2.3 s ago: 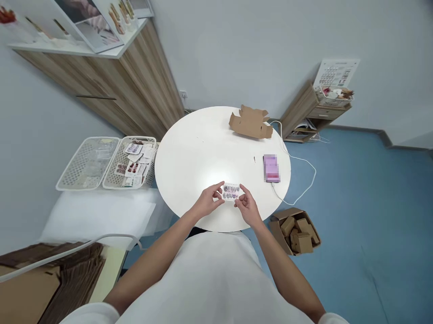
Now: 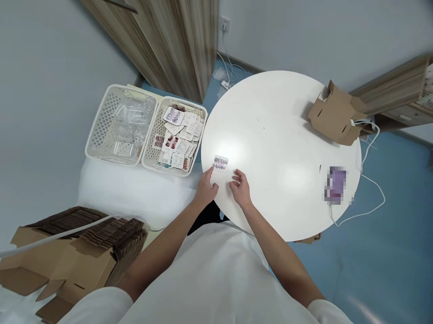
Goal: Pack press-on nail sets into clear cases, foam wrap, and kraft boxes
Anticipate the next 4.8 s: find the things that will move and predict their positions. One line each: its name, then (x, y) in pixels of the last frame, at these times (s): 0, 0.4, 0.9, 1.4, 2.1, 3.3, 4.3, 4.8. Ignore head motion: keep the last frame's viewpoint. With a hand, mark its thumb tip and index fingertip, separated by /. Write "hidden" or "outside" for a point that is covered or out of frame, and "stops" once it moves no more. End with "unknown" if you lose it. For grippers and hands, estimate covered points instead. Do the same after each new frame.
clear hinged plastic case: hidden hidden hidden hidden hidden hidden (122, 277) (225, 284)
left hand: (215, 184)/(214, 167) (216, 208)/(211, 193) (186, 240)/(180, 226) (136, 256)/(131, 240) (140, 154)/(134, 140) (151, 126)/(153, 120) (105, 289)/(114, 267) (215, 300)/(208, 265)
right hand: (232, 183)/(236, 171) (242, 199)/(242, 189) (220, 214)/(217, 206) (162, 245)/(163, 228) (149, 137)/(148, 120) (147, 122)/(142, 107) (135, 289)/(137, 254) (243, 299)/(245, 267)

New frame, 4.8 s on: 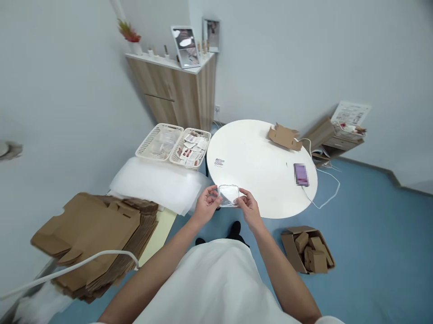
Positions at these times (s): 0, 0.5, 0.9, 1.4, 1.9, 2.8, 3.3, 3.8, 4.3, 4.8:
clear hinged plastic case: (228, 195) (272, 189) (282, 186) (277, 181) (278, 180) (284, 177) (282, 177) (275, 181) (269, 181) (265, 182)
left hand: (223, 199)/(217, 187) (273, 200)/(271, 179) (281, 195)/(281, 178) (275, 190)/(277, 172) (275, 189)/(274, 173) (279, 182)/(275, 175) (275, 181)/(273, 178) (270, 185)/(268, 183) (264, 187)/(263, 185) (260, 189)/(257, 185)
right hand: (240, 198)/(239, 190) (284, 193)/(281, 189) (294, 199)/(294, 186) (280, 194)/(283, 186) (283, 190)/(284, 183) (293, 185)/(291, 177) (290, 182)/(288, 176) (282, 177)/(278, 175) (274, 191)/(272, 187) (271, 193)/(272, 187)

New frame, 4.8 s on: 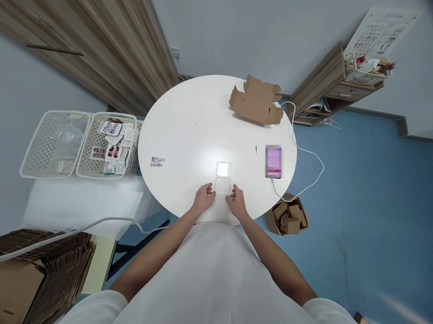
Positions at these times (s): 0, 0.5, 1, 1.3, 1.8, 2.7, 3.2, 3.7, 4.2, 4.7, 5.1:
white card of purple press-on nails: (158, 162) (158, 162) (158, 162) (158, 162) (158, 162) (158, 162) (158, 163) (162, 169) (191, 178) (222, 179) (225, 175)
clear hinged plastic case: (223, 181) (224, 171) stops
left hand: (215, 193)/(213, 185) (216, 188)/(214, 178) (218, 193)/(215, 178) (215, 199)/(211, 182) (197, 204)/(196, 196) (152, 173)/(149, 161) (153, 174)/(151, 161) (155, 177)/(156, 168) (182, 187)/(185, 177) (216, 188)/(216, 176) (220, 183)/(219, 173)
right hand: (228, 197)/(233, 185) (228, 189)/(232, 179) (225, 190)/(234, 177) (220, 197)/(234, 183) (216, 208)/(221, 197) (161, 171)/(166, 163) (158, 174)/(168, 161) (163, 169)/(166, 167) (196, 181)/(199, 177) (229, 185)/(229, 177) (231, 181)/(229, 173)

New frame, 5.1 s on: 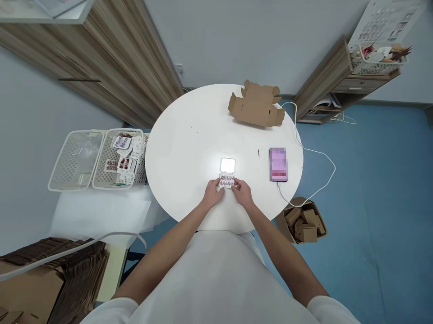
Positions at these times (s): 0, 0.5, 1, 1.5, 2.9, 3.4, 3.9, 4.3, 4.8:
white card of purple press-on nails: (227, 181) (226, 183) (223, 184) (215, 198) (185, 224) (199, 220) (213, 213) (206, 200) (166, 176)
clear hinged plastic case: (227, 174) (227, 177) (224, 179) (214, 194) (185, 222) (199, 219) (213, 213) (206, 200) (166, 176)
left hand: (223, 190)/(222, 179) (221, 191)/(219, 180) (217, 194)/(219, 187) (205, 204)/(205, 200) (169, 233)/(177, 216) (187, 231)/(195, 218) (203, 222)/(205, 215) (197, 207)/(198, 196) (159, 184)/(158, 175)
right hand: (234, 187)/(232, 179) (233, 192)/(233, 180) (230, 186)/(230, 178) (223, 198)/(224, 190) (193, 238)/(201, 219) (205, 237)/(213, 219) (221, 223)/(225, 214) (212, 206)/(216, 200) (173, 180)/(177, 175)

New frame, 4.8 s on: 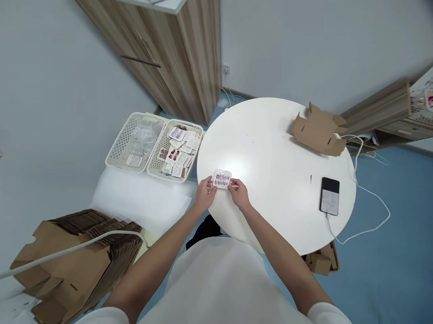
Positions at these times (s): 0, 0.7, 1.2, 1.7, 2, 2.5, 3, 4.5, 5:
white card of purple press-on nails: (222, 179) (210, 163) stops
clear hinged plastic case: (222, 179) (210, 163) stops
left hand: (215, 186)/(212, 176) (207, 172)/(204, 162) (209, 174)/(202, 163) (233, 202)/(230, 194) (252, 218)/(249, 210) (246, 219)/(242, 211) (202, 218)/(198, 209) (155, 206)/(149, 203) (151, 203)/(144, 198)
right hand: (229, 186)/(230, 180) (216, 172)/(216, 165) (218, 176)/(222, 165) (260, 204)/(259, 193) (310, 206)/(318, 198) (300, 201)/(304, 192) (233, 206)/(228, 197) (160, 194)/(156, 189) (154, 190)/(151, 187)

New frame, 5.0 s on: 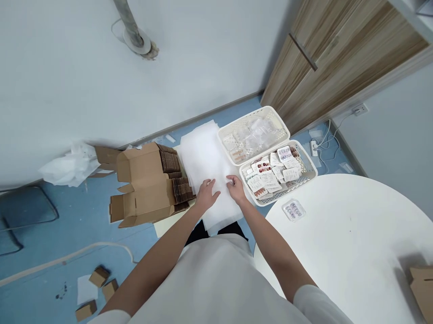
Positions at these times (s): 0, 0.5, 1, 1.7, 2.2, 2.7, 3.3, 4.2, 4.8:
white foam wrap sheet: (210, 171) (211, 174) (209, 180) (224, 201) (266, 237) (307, 290) (312, 288) (323, 300) (323, 300)
left hand: (219, 192)/(216, 181) (218, 188)/(219, 188) (215, 209)/(219, 208) (218, 223)/(209, 204) (252, 262)/(242, 226) (289, 299)/(291, 264) (291, 282)/(299, 262) (287, 301)/(299, 285) (290, 307)/(302, 291)
right hand: (229, 185)/(227, 178) (232, 189)/(230, 180) (222, 196)/(230, 182) (253, 250)/(248, 233) (300, 313)/(304, 293) outside outside (301, 321)/(310, 312) outside/(315, 318)

